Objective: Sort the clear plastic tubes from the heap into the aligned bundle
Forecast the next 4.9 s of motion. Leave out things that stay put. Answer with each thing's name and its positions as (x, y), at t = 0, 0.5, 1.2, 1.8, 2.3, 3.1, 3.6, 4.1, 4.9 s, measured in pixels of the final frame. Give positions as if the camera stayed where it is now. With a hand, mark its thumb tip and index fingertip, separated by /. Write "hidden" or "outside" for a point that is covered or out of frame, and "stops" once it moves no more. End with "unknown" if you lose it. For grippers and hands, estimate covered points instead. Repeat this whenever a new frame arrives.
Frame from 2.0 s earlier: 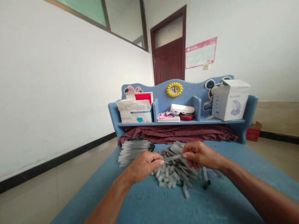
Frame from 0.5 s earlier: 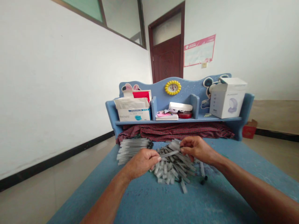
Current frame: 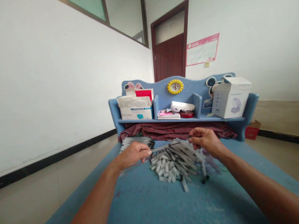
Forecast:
clear plastic pen tube: (159, 149) (153, 149) (161, 150) (170, 160) (189, 189) (184, 145) hidden hidden hidden
clear plastic pen tube: (124, 173) (124, 173) (124, 173) (124, 173) (124, 173) (124, 173) (140, 166) (137, 168) (163, 148)
left hand: (152, 153)/(146, 161) (148, 153)/(143, 160) (155, 155)/(151, 162) (167, 162)/(168, 168) (180, 192)/(167, 202) (156, 166)/(152, 170) (143, 166)/(140, 169) (130, 173)/(130, 177) (159, 152)/(159, 155)
right hand: (188, 140)/(190, 137) (187, 147)/(186, 148) (188, 141)/(188, 146) (177, 163)/(184, 166) (200, 191)/(209, 196) (188, 147)/(192, 151) (182, 149)/(186, 151) (179, 149)/(184, 152) (178, 142)/(183, 150)

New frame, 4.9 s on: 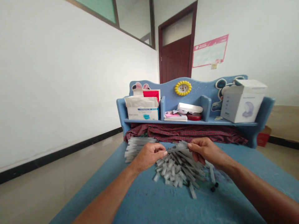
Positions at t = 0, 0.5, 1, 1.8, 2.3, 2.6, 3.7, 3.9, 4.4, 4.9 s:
clear plastic pen tube: (174, 150) (168, 154) (172, 156) (173, 155) (174, 154) (174, 153) (178, 154) stops
left hand: (167, 153)/(166, 156) (164, 155)/(163, 159) (165, 156)/(165, 160) (165, 158)/(164, 162) (165, 158)/(164, 163) (165, 158)/(163, 163) (166, 158)/(165, 164) (167, 158)/(164, 167) (168, 157)/(164, 167) (170, 163)/(166, 164)
right hand: (187, 145)/(192, 153) (186, 148)/(190, 156) (186, 149)/(192, 158) (185, 150)/(193, 157) (185, 151)/(190, 156) (184, 151)/(190, 156) (186, 154)/(189, 156) (187, 155)/(189, 154) (185, 151)/(190, 156) (187, 153)/(190, 154)

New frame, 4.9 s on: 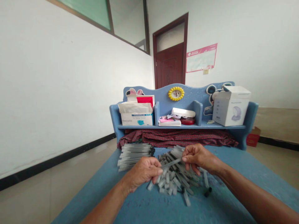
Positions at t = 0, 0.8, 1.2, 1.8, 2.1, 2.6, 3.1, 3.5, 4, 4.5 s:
clear plastic pen tube: (170, 164) (168, 167) (168, 164) (166, 160) (167, 162) (169, 167) (170, 170) (178, 174) (178, 151) (179, 135)
left hand: (164, 171)/(161, 172) (161, 167)/(157, 181) (161, 166)/(158, 179) (160, 164)/(156, 173) (162, 166)/(157, 175) (162, 171)/(159, 179) (162, 170)/(159, 182) (169, 177)/(163, 189) (135, 197)/(124, 215) (159, 173)/(157, 180)
right hand: (180, 160)/(184, 161) (182, 164)/(185, 164) (181, 161)/(187, 166) (183, 157)/(181, 159) (181, 154)/(180, 156) (179, 163)/(183, 169) (181, 176)/(188, 178) (188, 179)/(198, 185) unknown

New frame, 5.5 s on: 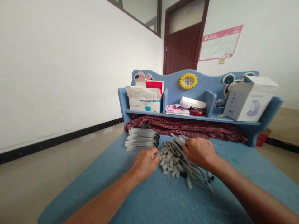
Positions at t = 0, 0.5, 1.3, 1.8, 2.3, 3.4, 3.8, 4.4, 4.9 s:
clear plastic pen tube: hidden hidden hidden (145, 154) (143, 152) (175, 145) (176, 145) stops
left hand: (160, 157)/(158, 159) (161, 161)/(159, 162) (139, 155)/(141, 155) (139, 156)/(140, 155) (135, 157)/(135, 160) (168, 147)/(170, 150) (168, 148)/(170, 151) stops
right hand: (185, 144)/(190, 150) (185, 148)/(191, 152) (184, 152)/(189, 157) (183, 153)/(188, 159) (183, 151)/(187, 157) (183, 140)/(190, 149) (186, 140)/(192, 150) (185, 142)/(188, 145) (185, 140)/(191, 149)

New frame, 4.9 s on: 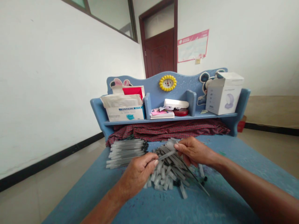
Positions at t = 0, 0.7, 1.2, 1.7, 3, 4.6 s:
clear plastic pen tube: (166, 155) (167, 156) (167, 157) (168, 160) (158, 157) (165, 165)
left hand: (157, 161)/(160, 164) (158, 162)/(161, 166) (158, 163)/(160, 166) (159, 166)/(160, 170) (148, 162)/(150, 166) (157, 171)/(159, 171)
right hand: (173, 147)/(181, 156) (174, 150)/(182, 155) (192, 150)/(192, 152) (198, 159)/(195, 158) (187, 146)/(191, 149) (174, 165)/(180, 169)

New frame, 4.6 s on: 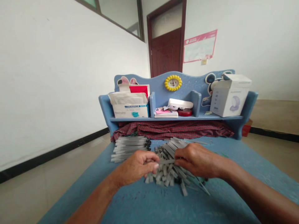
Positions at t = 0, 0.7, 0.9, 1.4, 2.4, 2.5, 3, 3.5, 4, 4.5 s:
clear plastic pen tube: (167, 162) (176, 173) (190, 186) (209, 154) (175, 147) hidden hidden hidden hidden hidden
clear plastic pen tube: hidden hidden hidden hidden hidden hidden (139, 153) (144, 151) (162, 158) (164, 156)
left hand: (159, 167)/(161, 167) (166, 174)/(154, 187) (180, 191)/(164, 201) (150, 175)/(141, 190) (163, 157)/(162, 156) (151, 151)/(150, 154) (129, 159)/(133, 160) (138, 157)/(139, 157) (156, 164)/(156, 164) (155, 161)/(155, 168)
right hand: (176, 162)/(181, 166) (187, 177)/(196, 181) (205, 191)/(218, 198) (218, 159)/(231, 171) (178, 153)/(182, 154) (179, 154)/(184, 156) (177, 155)/(183, 158) (173, 155)/(178, 159) (169, 154)/(179, 166) (173, 153)/(178, 158)

